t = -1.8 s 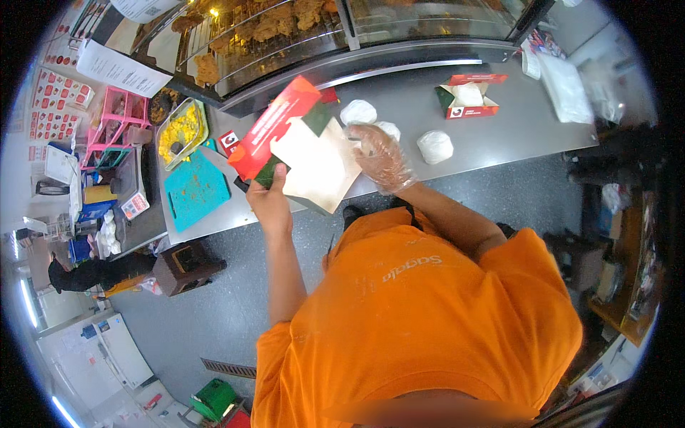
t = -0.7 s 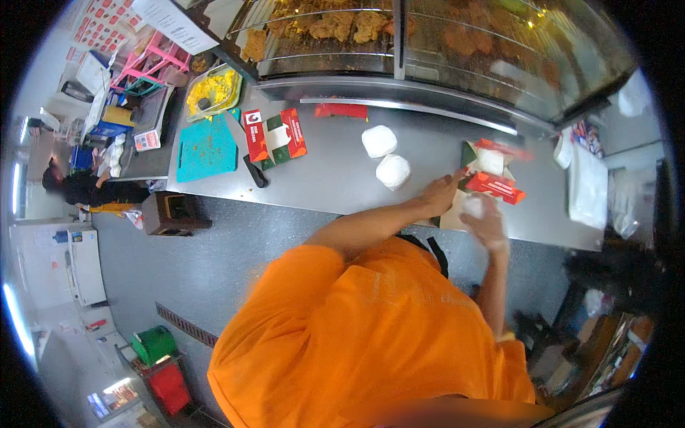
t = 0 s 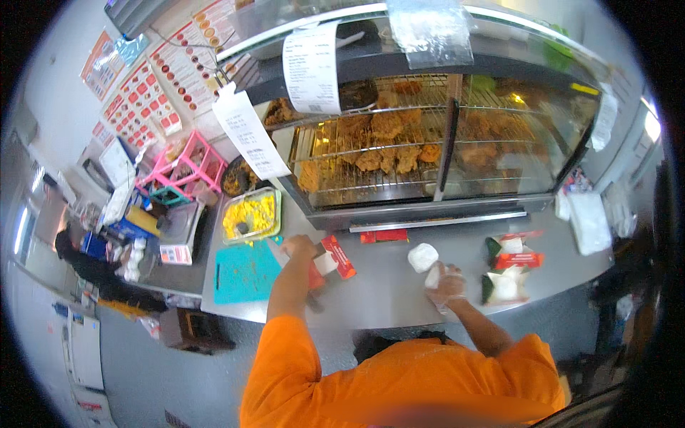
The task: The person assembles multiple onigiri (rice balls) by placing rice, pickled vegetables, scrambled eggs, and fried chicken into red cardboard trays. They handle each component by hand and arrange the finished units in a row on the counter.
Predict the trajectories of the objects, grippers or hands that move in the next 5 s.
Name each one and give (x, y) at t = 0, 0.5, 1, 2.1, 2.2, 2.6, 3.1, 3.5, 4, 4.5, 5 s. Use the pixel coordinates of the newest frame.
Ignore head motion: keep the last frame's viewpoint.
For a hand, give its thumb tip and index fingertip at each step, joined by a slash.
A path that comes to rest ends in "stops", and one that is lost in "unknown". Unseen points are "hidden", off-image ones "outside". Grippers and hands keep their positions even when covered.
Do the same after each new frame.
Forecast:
red cardboard tray: (327, 262) (355, 273) (450, 302) (460, 290) stops
red cardboard tray: (384, 236) (384, 236) (384, 236) (371, 304) (371, 303) (357, 290) (356, 277) (367, 280) (375, 265) stops
wrapped white rice ball: (436, 277) (345, 305) hidden (453, 288) stops
wrapped white rice ball: (423, 257) (423, 257) (423, 257) (423, 257) (423, 257) (422, 256) (380, 275) hidden hidden hidden hidden
clear plastic bag: hidden hidden hidden hidden hidden hidden hidden (275, 156) (278, 169) (299, 180) (302, 168)
left hand: (311, 251)/(303, 244) (326, 280)/(326, 270) (420, 304)/(419, 297) (343, 342)/(348, 329) (339, 340)/(346, 325) (338, 332)/(350, 313) (343, 311)/(341, 305) (326, 277)/(332, 270) (291, 215)/(292, 208) (295, 165)/(297, 155) (308, 158)/(311, 156)
right hand: (431, 290)/(442, 264) (355, 298)/(345, 292) (428, 296)/(453, 290) (384, 318)/(389, 317) (391, 315)/(396, 314) (413, 271)/(415, 266) (375, 275)/(373, 268) (359, 286)/(374, 274) (272, 153)/(281, 143) (301, 191)/(305, 189) (305, 190)/(311, 191)

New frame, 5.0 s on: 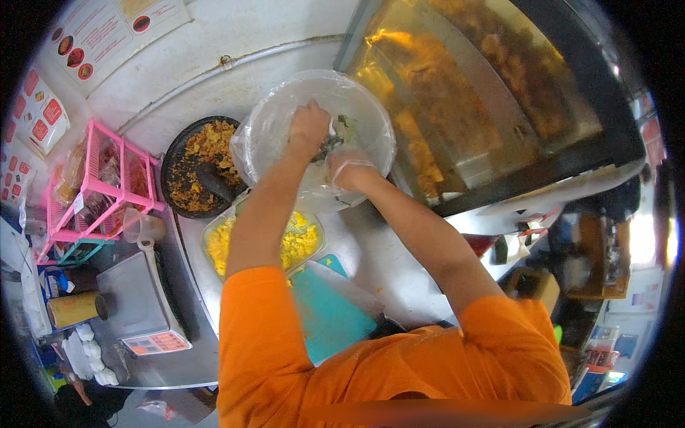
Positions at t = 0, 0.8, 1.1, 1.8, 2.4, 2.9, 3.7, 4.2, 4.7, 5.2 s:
red cardboard tray: (534, 223) (534, 223) (534, 223) (534, 223) (534, 223) (534, 223) (534, 223) (534, 223) (533, 219) (518, 224)
green vegetable packet: hidden (302, 135) (304, 109) (313, 90) (316, 55) (277, 228) (483, 233) (476, 237) (468, 241) (468, 241)
green vegetable packet: hidden hidden hidden (299, 112) (297, 68) (259, 220) (434, 263) (444, 268) stops
bunch of green vegetable packets: (334, 135) (296, 98) (288, 92) (267, 76) (272, 74) (271, 276) (460, 297) (526, 247) (542, 192) (520, 192)
clear plastic bag: (314, 137) (295, 124) (298, 108) (294, 116) (291, 124) stops
left hand: (321, 119)/(318, 115) (286, 105)/(272, 109) (256, 91)/(249, 85) (283, 80)/(280, 81) (298, 74)/(286, 63) (302, 242)/(296, 229) (470, 280)/(465, 273) (528, 248)/(523, 249) (541, 198)/(539, 194) (523, 197)/(521, 188)
right hand: (334, 171)/(338, 170) (295, 121)/(308, 114) (310, 97)/(315, 89) (329, 79)/(330, 71) (338, 52)/(338, 50) (377, 240)/(363, 207) (510, 236)/(507, 230) (532, 246)/(530, 234) (535, 226)/(537, 218) (528, 230)/(531, 221)

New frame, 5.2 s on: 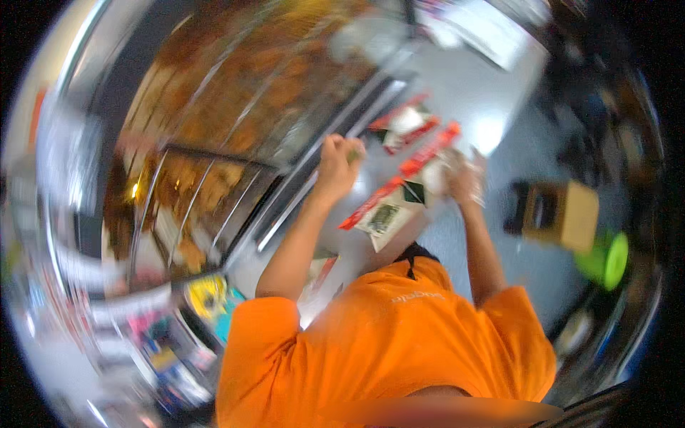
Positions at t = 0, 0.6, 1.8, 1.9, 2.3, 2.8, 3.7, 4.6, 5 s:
red cardboard tray: (433, 166) (417, 162) (351, 157) (355, 156) (347, 167) (333, 192) stops
red cardboard tray: (383, 212) (383, 212) (303, 245) (304, 244) (303, 232) (294, 238) stops
red cardboard tray: (320, 273) (320, 273) (271, 289) (273, 290) (263, 266) stops
red cardboard tray: (404, 124) (404, 124) (409, 117) (405, 116) (387, 128) (370, 149) stops
wrapped white rice ball: hidden hidden (354, 166) (356, 164) (347, 177) (334, 200) stops
green vegetable packet: (383, 218) (383, 218) (318, 240) (319, 237) (318, 227) hidden hidden hidden hidden
green vegetable packet: (307, 276) (307, 276) (276, 290) (277, 289) (262, 263) (257, 271) stops
bunch of green vegetable packets: (352, 156) (153, 282) hidden hidden hidden hidden hidden hidden hidden
small metal scoop cup: (208, 302) (208, 302) (208, 302) (208, 302) (208, 302) (208, 302) (202, 277) (221, 294) (205, 284)
left hand: (363, 157)/(357, 146) (160, 273)/(160, 279) (313, 278)/(306, 265) (314, 274)/(308, 264) (302, 263)/(302, 260) (323, 296)/(317, 289) (226, 310)/(222, 306) (222, 312)/(218, 308) (219, 316)/(213, 315)
right hand: (455, 167)/(456, 151) (418, 168)/(413, 159) (376, 152)/(391, 128) (377, 151)/(391, 135) (372, 162)/(373, 147) (282, 264)/(278, 239) (203, 277)/(206, 268) (228, 298)/(224, 292) (202, 283)/(204, 273)

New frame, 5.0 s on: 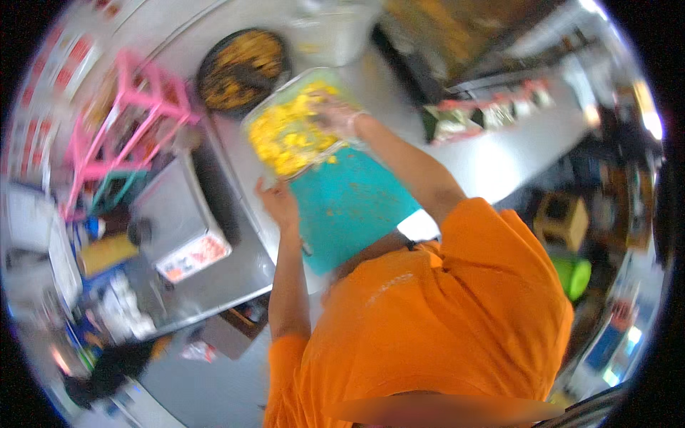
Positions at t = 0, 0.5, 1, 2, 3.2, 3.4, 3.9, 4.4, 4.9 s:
small metal scoop cup: (318, 108) (449, 116) (434, 117) (361, 120) (308, 150) (311, 132) (343, 97) (501, 127) (463, 113)
left hand: (285, 178)/(266, 176) (428, 152)/(434, 136) (418, 162)/(428, 146) (405, 176)/(396, 157) (295, 174)/(286, 175) (293, 175)/(285, 176) (305, 183)/(294, 179) (467, 139)/(474, 128) (455, 155)/(460, 136)
right hand: (310, 105)/(308, 97) (448, 116)/(445, 108) (430, 121)/(434, 108) (368, 129)/(357, 110) (320, 151)/(307, 147) (322, 139)/(308, 130) (343, 106)/(329, 92) (497, 133)/(497, 121) (459, 115)/(460, 105)

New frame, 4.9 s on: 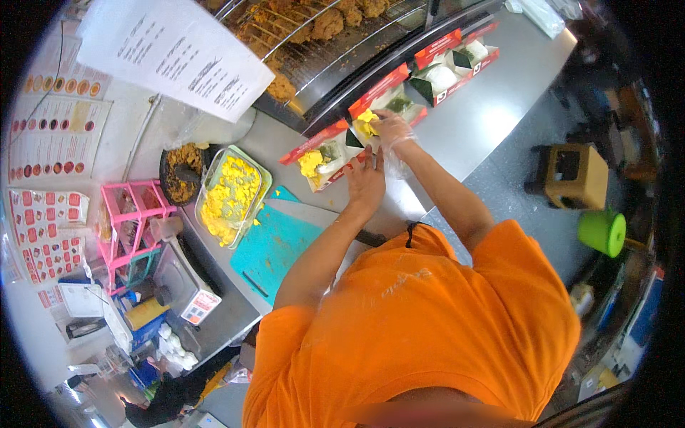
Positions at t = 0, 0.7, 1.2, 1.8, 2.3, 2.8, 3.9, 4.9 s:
green vegetable packet: (398, 105) hidden hidden hidden hidden hidden hidden (381, 115)
small metal scoop cup: (370, 123) (403, 119) (233, 184) (234, 213) (236, 226) (234, 215) (284, 158) (468, 83)
left hand: (373, 174)/(374, 150) (379, 179)/(385, 153) (243, 241)/(233, 245) (247, 233)/(240, 234) (249, 235)/(240, 235) (247, 236)/(239, 236) (287, 224)/(281, 218) (396, 120)/(390, 100)
right hand: (370, 127)/(370, 113) (399, 124)/(406, 106) (234, 195)/(226, 182) (241, 217)/(229, 216) (242, 233)/(239, 233) (238, 210)/(234, 206) (296, 151)/(282, 141) (483, 72)/(467, 73)

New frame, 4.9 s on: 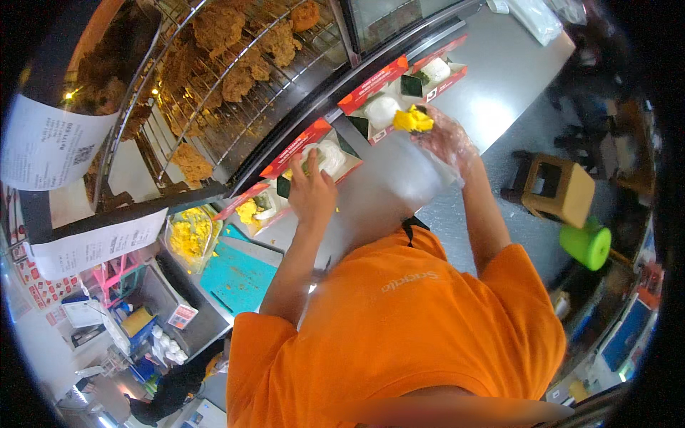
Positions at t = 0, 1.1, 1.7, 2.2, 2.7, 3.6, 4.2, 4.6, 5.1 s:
red cardboard tray: (315, 158) (300, 175) stops
wrapped white rice ball: (330, 157) (317, 174) stops
green vegetable packet: (311, 163) (296, 185) stops
small metal scoop cup: (413, 120) (354, 138) (215, 232) (200, 235) (207, 250) (313, 171) (418, 66) (391, 103) (415, 94)
left hand: (325, 170)/(317, 150) (363, 181)/(359, 158) (230, 263)/(225, 263) (212, 256)/(222, 253) (210, 260)/(219, 255) (305, 226)/(304, 216) (409, 112)/(406, 92) (397, 143)/(385, 122) (398, 150)/(391, 121)
right hand: (432, 108)/(415, 105) (365, 142)/(356, 118) (221, 242)/(207, 227) (206, 241)/(198, 235) (212, 257)/(206, 247) (321, 183)/(316, 155) (411, 75)/(419, 64) (389, 113)/(386, 94) (407, 105)/(406, 83)

